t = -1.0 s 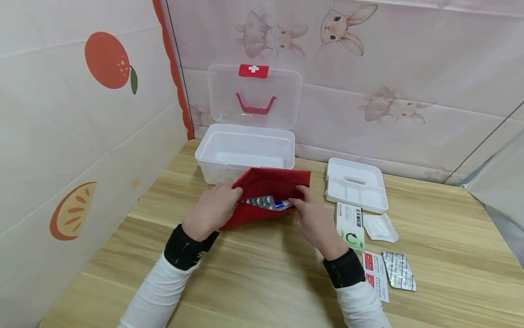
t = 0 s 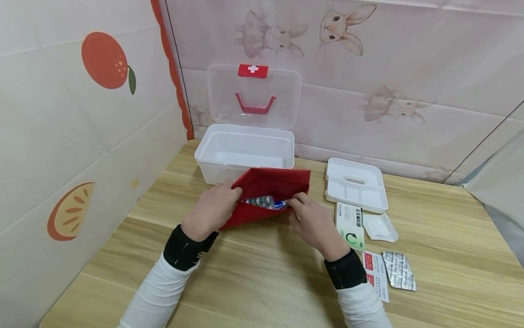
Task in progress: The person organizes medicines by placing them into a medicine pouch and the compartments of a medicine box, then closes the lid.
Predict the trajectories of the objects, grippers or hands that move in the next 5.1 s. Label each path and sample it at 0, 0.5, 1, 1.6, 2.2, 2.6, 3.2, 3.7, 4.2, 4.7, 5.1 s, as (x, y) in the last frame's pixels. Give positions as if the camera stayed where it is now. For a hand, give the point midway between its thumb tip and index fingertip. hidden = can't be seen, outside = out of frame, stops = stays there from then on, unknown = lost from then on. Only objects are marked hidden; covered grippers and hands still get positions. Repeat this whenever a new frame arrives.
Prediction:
silver blister pack of orange capsules: (399, 271) (399, 271) (399, 271) (399, 271) (402, 274) (402, 261) (401, 241) (386, 211) (357, 206) (336, 203) (329, 204)
right hand: (285, 207) (289, 208) (321, 213) (383, 245) (386, 260) (392, 252) (399, 247) (389, 217) (359, 207) (342, 204) (337, 203)

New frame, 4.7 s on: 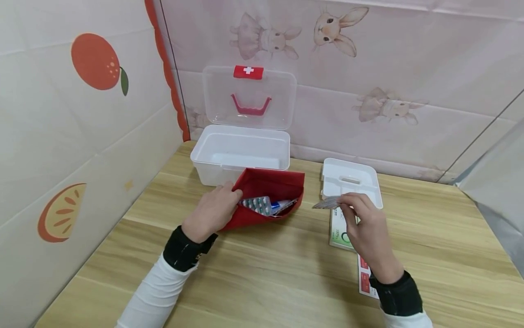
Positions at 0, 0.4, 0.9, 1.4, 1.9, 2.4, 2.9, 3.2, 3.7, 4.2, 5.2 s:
red zippered medicine pouch: (263, 198) (263, 197) (263, 198) (263, 197) (262, 198) (262, 198) (263, 198) (262, 199) (270, 205) (277, 208) (289, 205)
silver blister pack of orange capsules: (329, 203) (323, 204) (301, 207) (281, 199) (259, 206) hidden hidden hidden hidden hidden hidden
left hand: (236, 204) (236, 203) (236, 204) (236, 205) (236, 205) (236, 204) (234, 205) (232, 205) (242, 202) (249, 215) (268, 210)
right hand: (336, 203) (331, 203) (307, 207) (285, 197) (263, 205) (273, 201) (278, 214) (274, 214) (284, 205) (275, 208) (255, 228)

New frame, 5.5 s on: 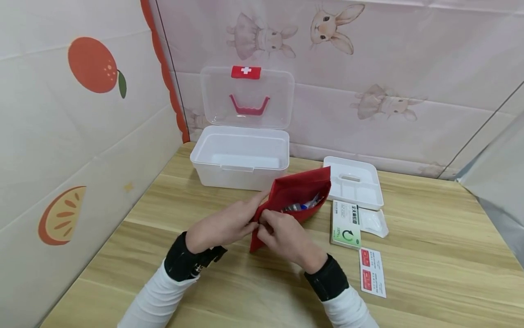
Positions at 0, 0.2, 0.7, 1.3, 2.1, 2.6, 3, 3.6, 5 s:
left hand: (265, 208) (266, 212) (266, 217) (260, 218) (264, 220) (266, 221) (267, 224) (265, 226) (263, 231)
right hand: (257, 228) (257, 229) (259, 232) (258, 226) (259, 232) (264, 231) (266, 230) (270, 228) (277, 222)

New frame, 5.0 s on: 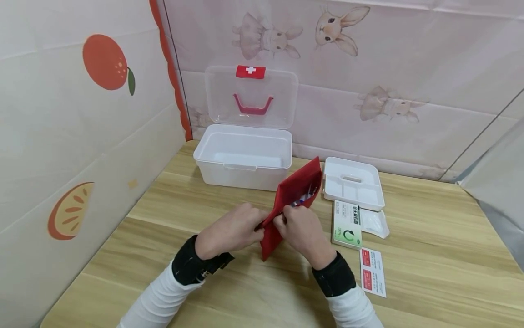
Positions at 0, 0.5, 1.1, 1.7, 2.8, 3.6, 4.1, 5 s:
left hand: (265, 229) (263, 231) (262, 229) (261, 228) (261, 230) (259, 231) (257, 231) (255, 226)
right hand: (279, 220) (287, 216) (290, 214) (291, 212) (298, 208) (301, 206) (304, 204) (310, 202)

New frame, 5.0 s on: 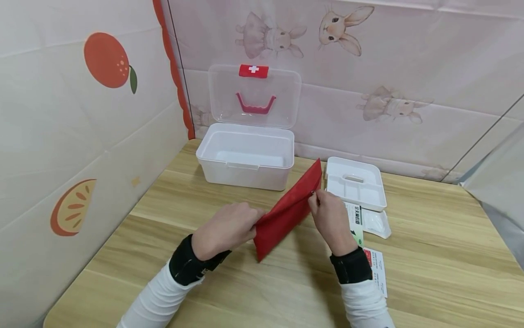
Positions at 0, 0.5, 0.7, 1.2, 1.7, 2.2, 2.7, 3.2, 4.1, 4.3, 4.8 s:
left hand: (257, 225) (256, 226) (255, 224) (252, 218) (255, 215) stops
right hand: (312, 201) (315, 200) (317, 200) (318, 200) (318, 201) (316, 199) (318, 198) (318, 196) (321, 195) stops

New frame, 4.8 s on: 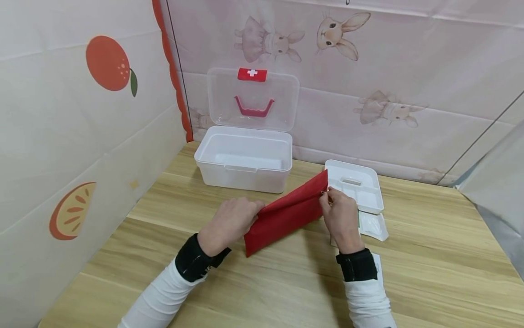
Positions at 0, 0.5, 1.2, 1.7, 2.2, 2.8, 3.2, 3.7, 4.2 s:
red zippered medicine pouch: (286, 214) (286, 215) (286, 218) (287, 219) (288, 217) (292, 218) (304, 217) (320, 218) (286, 227)
left hand: (257, 215) (256, 214) (255, 216) (257, 218) (258, 218) (264, 222) (282, 240) (280, 201) (266, 210)
right hand: (321, 196) (326, 197) (331, 198) (334, 198) (331, 192) (305, 192) (319, 200) (322, 201) (290, 227)

